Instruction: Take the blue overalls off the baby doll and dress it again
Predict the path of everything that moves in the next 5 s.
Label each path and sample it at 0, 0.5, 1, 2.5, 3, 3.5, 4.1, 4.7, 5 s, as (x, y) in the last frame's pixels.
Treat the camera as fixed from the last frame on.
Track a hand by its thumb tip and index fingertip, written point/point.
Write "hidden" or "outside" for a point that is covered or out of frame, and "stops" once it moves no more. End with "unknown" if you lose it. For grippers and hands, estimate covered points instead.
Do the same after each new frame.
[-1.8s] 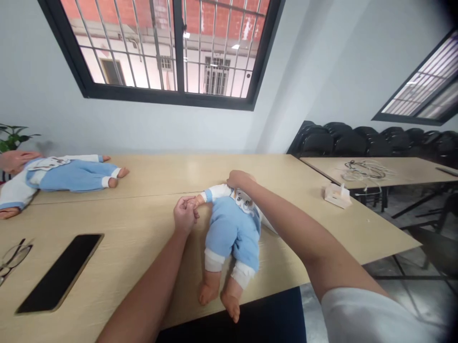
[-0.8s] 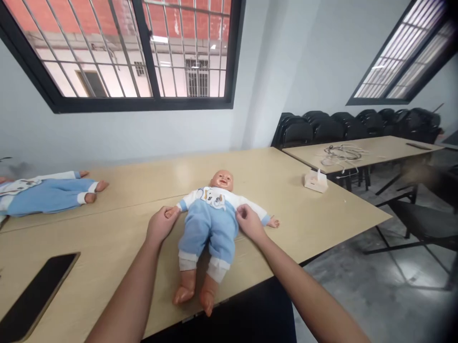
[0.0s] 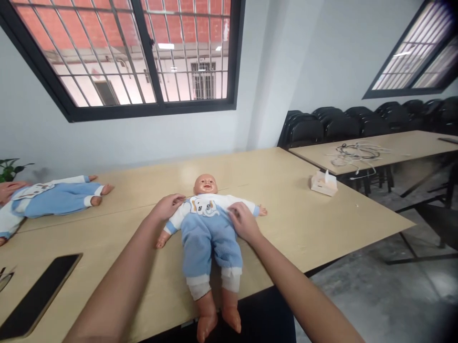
baby doll in white top: (207, 221) (207, 223) (202, 222) (211, 228) (211, 228) (209, 228) (211, 229) (208, 233) (206, 232)
blue doll overalls: (209, 233) (211, 231) (207, 232) (214, 240) (214, 240) (214, 239) (213, 241) (210, 243) (209, 244)
left hand: (185, 203)/(187, 200) (187, 205)/(189, 203) (184, 203)/(185, 202) (213, 207)/(215, 206) (215, 207)/(216, 207) (213, 205)/(217, 205) (212, 202)/(216, 202) (213, 210)/(216, 209) (210, 214)/(217, 210)
right hand: (229, 213)/(226, 210) (163, 241)/(165, 242) (160, 257)/(165, 259) (225, 210)/(223, 207) (228, 212)/(227, 211) (246, 213)/(250, 198) (221, 209)/(213, 199) (225, 203)/(221, 207) (225, 202)/(221, 206)

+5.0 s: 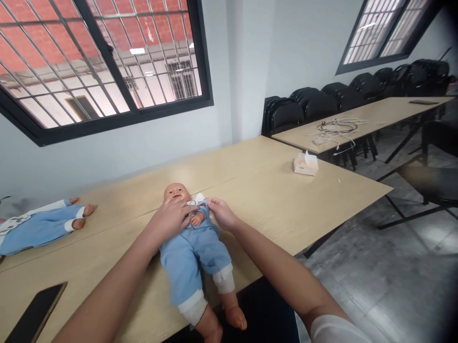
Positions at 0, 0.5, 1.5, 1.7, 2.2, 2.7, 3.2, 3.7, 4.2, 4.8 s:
baby doll in white top: (190, 234) (192, 235) (189, 237) (186, 229) (189, 229) (192, 232) (192, 227) (186, 234) (181, 240) (180, 242)
blue doll overalls: (193, 246) (196, 246) (192, 254) (188, 245) (190, 245) (195, 248) (195, 240) (189, 244) (184, 250) (183, 252)
left hand: (192, 216)/(199, 211) (204, 212)/(201, 205) (197, 230)/(203, 218) (180, 209)/(179, 198) (187, 202)/(185, 192) (231, 231)/(236, 223) (161, 285)/(161, 285) (172, 304)/(173, 303) (166, 324)/(165, 323) (161, 336)/(163, 327)
right hand: (205, 201)/(203, 205) (208, 199)/(205, 203) (195, 196)/(195, 200) (196, 198)/(195, 202) (200, 207)/(204, 207) unknown

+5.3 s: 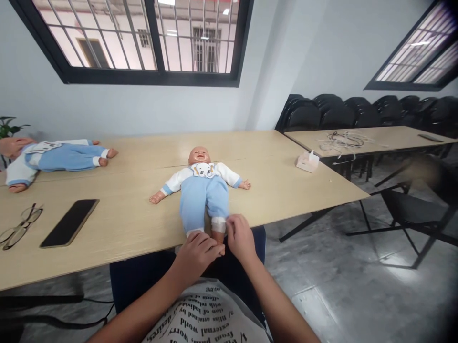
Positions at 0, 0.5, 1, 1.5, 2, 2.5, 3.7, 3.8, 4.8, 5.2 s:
baby doll in white top: (204, 186) (202, 190) (200, 189) (197, 185) (214, 168) (237, 142) (254, 125) stops
blue doll overalls: (204, 194) (202, 198) (200, 198) (198, 195) (213, 174) (234, 145) (249, 128) stops
left hand: (218, 249)/(223, 247) (214, 256)/(215, 255) (213, 260)/(215, 255) (190, 220)/(186, 201) (205, 200)/(204, 186) (192, 171)/(192, 173) (193, 170)/(193, 174) (192, 170)/(193, 174) (196, 173)/(201, 176) (196, 173)/(199, 177)
right hand: (228, 224)/(225, 225) (224, 234)/(223, 235) (227, 245)/(223, 246) (203, 250)/(196, 228) (202, 207)/(199, 194) (221, 159)/(223, 156) (206, 168)/(200, 165) (205, 169)/(198, 167) (202, 172)/(197, 174) (202, 172)/(197, 174)

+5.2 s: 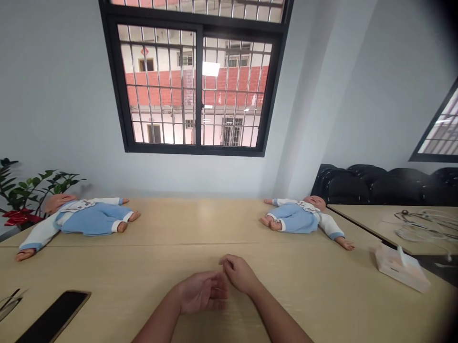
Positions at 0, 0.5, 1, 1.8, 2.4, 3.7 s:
right hand: (227, 264)/(219, 265) (227, 264)/(219, 265) (227, 264)/(219, 265) (228, 266)/(219, 265) (229, 263)/(221, 262) (267, 231)/(266, 228)

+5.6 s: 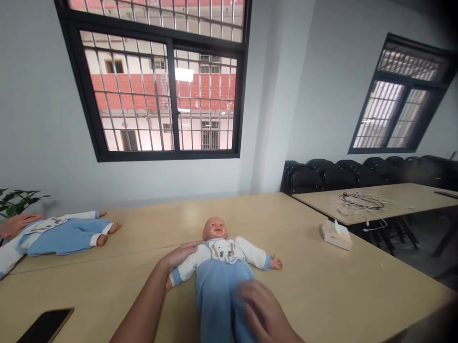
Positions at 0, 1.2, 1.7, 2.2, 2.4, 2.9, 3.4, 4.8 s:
baby doll in white top: (223, 269) (224, 258) (229, 256) (222, 255) (218, 254) (210, 274) (215, 283) (213, 272)
blue doll overalls: (225, 288) (229, 278) (233, 274) (224, 270) (216, 268) (206, 295) (208, 302) (224, 308)
left hand: (200, 248)/(207, 245) (207, 247)/(200, 251) (203, 280)/(204, 254) (201, 245)/(197, 243) (196, 248)/(197, 245) (217, 239)/(220, 238) unknown
right hand: (244, 306)/(233, 296) (213, 230)/(211, 230) (223, 220)/(221, 220) unknown

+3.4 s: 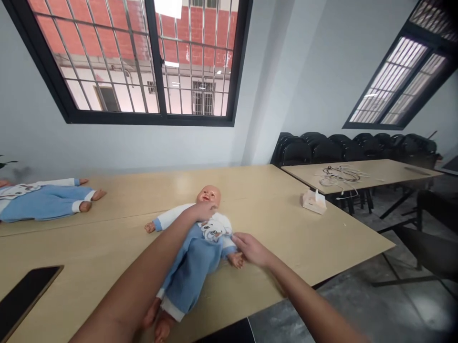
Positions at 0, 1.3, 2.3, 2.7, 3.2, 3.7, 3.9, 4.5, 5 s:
baby doll in white top: (202, 242) (200, 232) (201, 224) stops
blue doll overalls: (195, 257) (206, 260) outside outside (213, 212) (210, 290) (209, 285) (210, 264) (210, 260)
right hand: (230, 235)/(231, 248) (227, 307)/(221, 295) outside (334, 255)/(330, 278) (245, 140)/(251, 156) (235, 299)/(241, 297) (219, 249)/(218, 247) (206, 216)/(208, 217) (210, 224)/(207, 225)

